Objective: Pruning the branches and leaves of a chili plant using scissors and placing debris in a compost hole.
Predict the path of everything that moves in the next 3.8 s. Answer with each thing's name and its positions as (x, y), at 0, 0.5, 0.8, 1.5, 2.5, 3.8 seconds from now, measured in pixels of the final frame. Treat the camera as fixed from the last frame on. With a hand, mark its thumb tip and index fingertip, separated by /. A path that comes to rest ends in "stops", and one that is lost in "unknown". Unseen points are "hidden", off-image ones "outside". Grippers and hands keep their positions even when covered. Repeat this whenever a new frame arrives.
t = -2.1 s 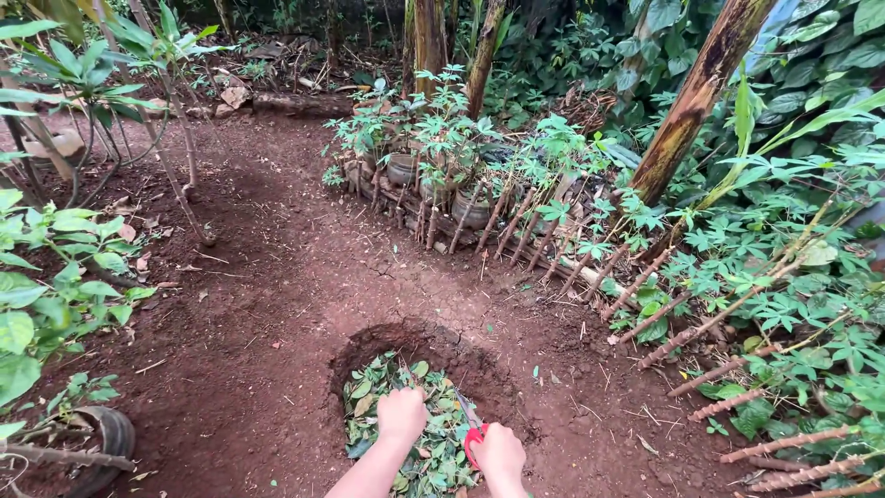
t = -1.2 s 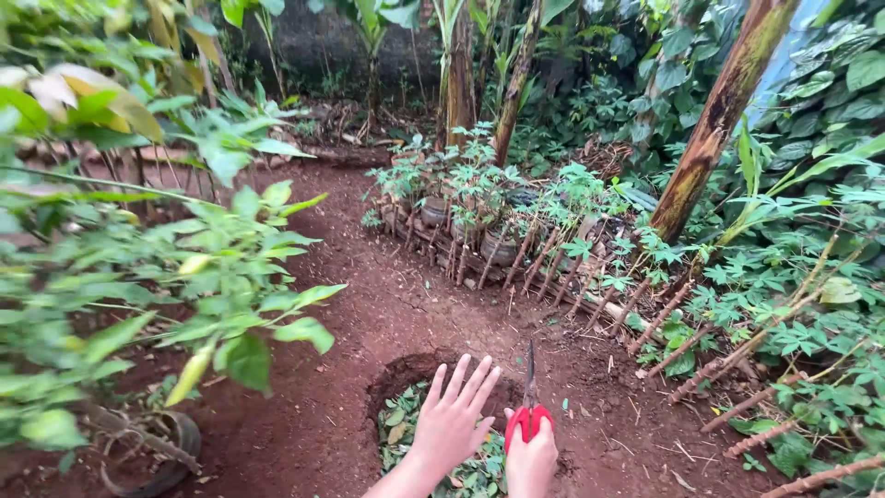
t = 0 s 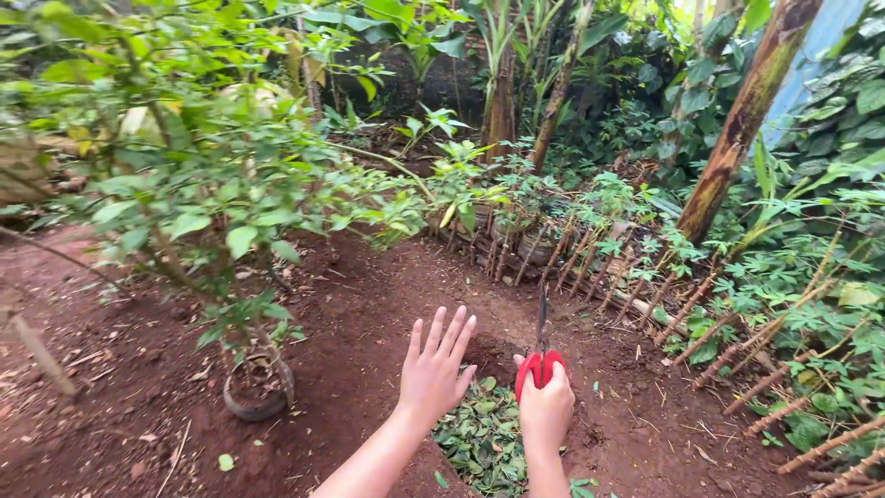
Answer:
red-handled scissors: (541, 354) (502, 352) (470, 348) (400, 360) (273, 379) (80, 390)
left hand: (474, 366)/(469, 316) (430, 378)/(414, 328) (400, 386)/(378, 336) (306, 410)/(266, 366) (176, 452)/(103, 423) outside
right hand: (523, 359)/(547, 363) (490, 360)/(512, 363) (455, 360)/(481, 362) (381, 375)/(403, 380) (260, 403)/(285, 394) (81, 411)/(104, 388)

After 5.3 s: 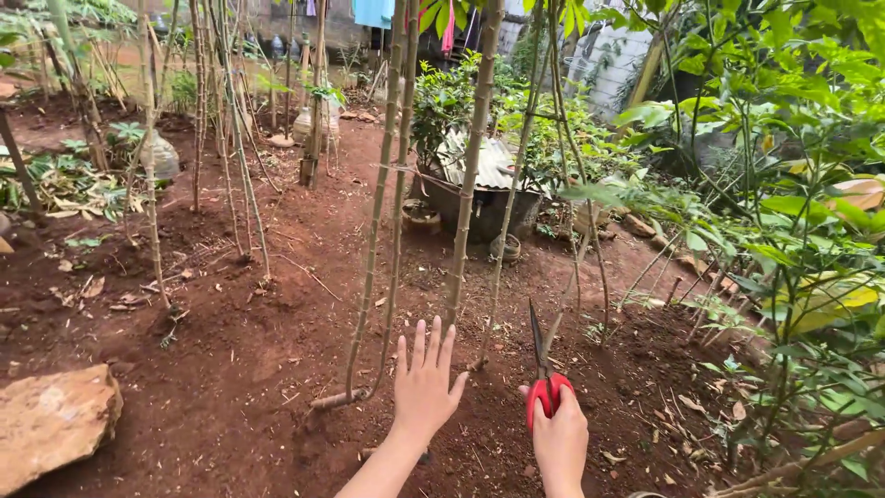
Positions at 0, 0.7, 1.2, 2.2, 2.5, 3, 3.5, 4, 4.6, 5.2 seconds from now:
red-handled scissors: (545, 376) (550, 369) (625, 326) (664, 312) (659, 303) (718, 334) (876, 447) outside outside outside
left hand: (465, 370)/(447, 326) (470, 359)/(461, 315) (542, 312)/(540, 272) (596, 279)/(605, 246) (598, 275)/(610, 243) (651, 302)/(670, 266) (723, 301)/(740, 260) (732, 339)/(764, 302) (742, 377)/(763, 368) (753, 416)/(760, 403)
right hand: (535, 391)/(550, 392) (540, 382)/(558, 381) (618, 337)/(639, 335) (645, 322)/(678, 323) (638, 313)/(669, 318) (690, 336)/(729, 352) (828, 431)/(876, 482) outside outside outside

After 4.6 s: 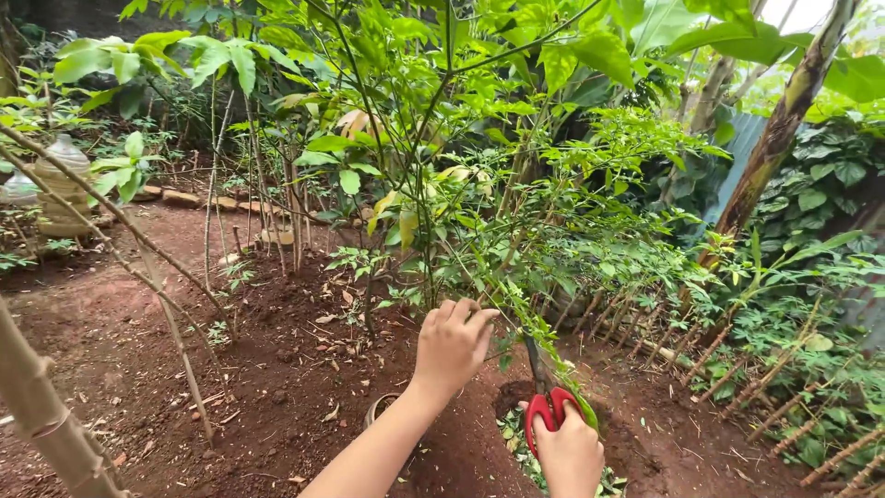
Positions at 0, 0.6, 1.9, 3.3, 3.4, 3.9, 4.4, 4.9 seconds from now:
red-handled scissors: (545, 391) (540, 401) (531, 446) (518, 419) (519, 417) (527, 412) (509, 387) (498, 389)
left hand: (489, 328)/(493, 312) (515, 349)/(507, 336) (477, 350)/(470, 353) (442, 378)/(431, 377) (441, 378)/(430, 377) (440, 376)/(430, 377) (460, 388)/(447, 388) (468, 384)/(455, 382)
right hand: (528, 406)/(560, 411) (529, 418)/(558, 414) (525, 465)/(552, 451) (512, 440)/(533, 426) (517, 437)/(539, 422) (524, 435)/(540, 419) (510, 412)/(531, 405) (497, 411)/(516, 398)

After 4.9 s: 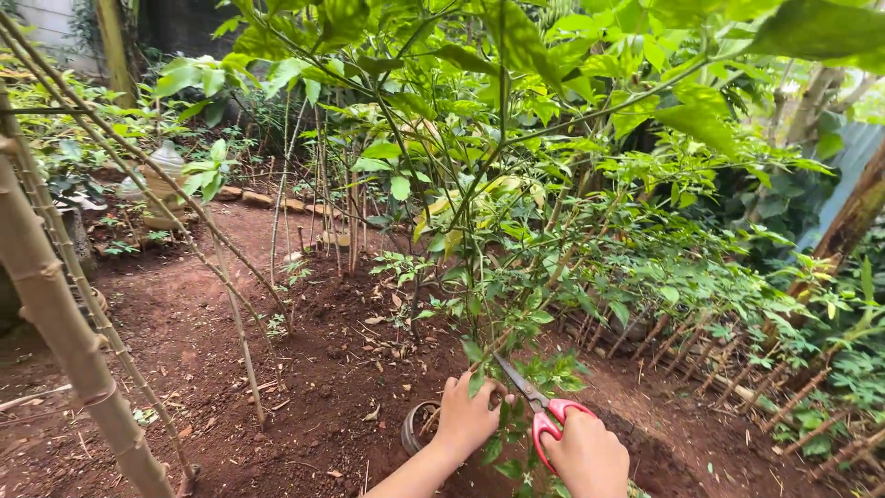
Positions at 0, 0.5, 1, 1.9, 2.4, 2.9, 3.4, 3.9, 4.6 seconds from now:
red-handled scissors: (542, 407) (537, 390) (535, 384) (525, 327) (422, 280) (366, 279) (354, 279) (358, 279) (372, 271)
left hand: (511, 398)/(498, 394) (453, 335)/(453, 334) (423, 262)/(417, 253) (384, 188)/(366, 182) (306, 233)/(300, 236) (270, 267)/(234, 258) (248, 282)/(239, 272) (276, 296)/(264, 283) (317, 260)/(313, 263)
right hand: (540, 430)/(562, 418) (533, 407)/(558, 408) (536, 405)/(561, 408) (518, 340)/(540, 325) (424, 293)/(438, 281) (359, 300)/(384, 285) (341, 303)/(376, 278) (346, 294)/(382, 276) (378, 282)/(395, 266)

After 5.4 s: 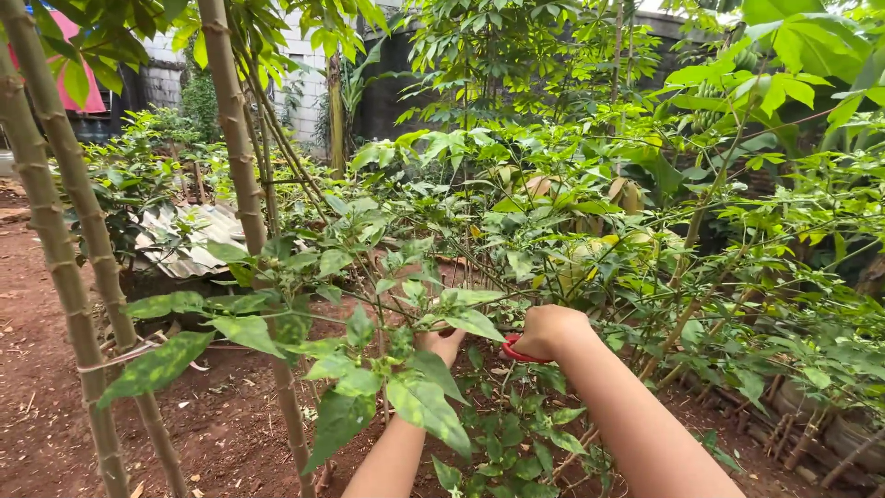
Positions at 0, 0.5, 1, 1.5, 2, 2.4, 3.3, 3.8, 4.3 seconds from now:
red-handled scissors: (512, 343) (502, 346) (492, 345) (498, 346) (508, 342) (497, 350) (575, 475) outside outside
tiny chili plant clipping: hidden hidden hidden hidden hidden (454, 335) (517, 427) outside outside
left hand: (465, 326)/(455, 320) (466, 326)/(455, 315) (457, 329)/(451, 325) (461, 332)/(458, 333) (454, 333)/(451, 332) (456, 341)/(449, 334) (513, 435)/(509, 429) outside outside
right hand: (505, 350)/(537, 342) (504, 345)/(528, 336) (502, 353)/(519, 347) (513, 354)/(522, 349) (523, 346)/(535, 345) (508, 361)/(525, 360) outside/(598, 484) outside outside

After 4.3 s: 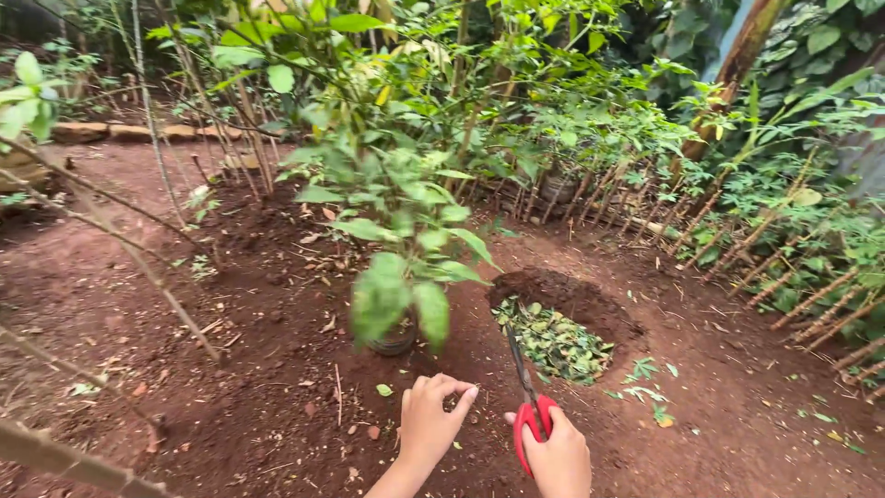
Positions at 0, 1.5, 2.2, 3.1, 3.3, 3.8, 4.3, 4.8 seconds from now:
red-handled scissors: (532, 403) hidden (746, 364) (694, 335) (694, 322) (673, 258) (663, 246) (657, 243)
tiny chili plant clipping: (476, 386) (640, 376) (679, 322) hidden hidden hidden hidden hidden
left hand: (474, 392)/(469, 391) (643, 381)/(635, 378) (678, 326)/(672, 324) (648, 300)/(644, 298) (639, 301)/(634, 300) (623, 250)/(619, 247) (616, 237)/(611, 216) (623, 241)/(615, 214)

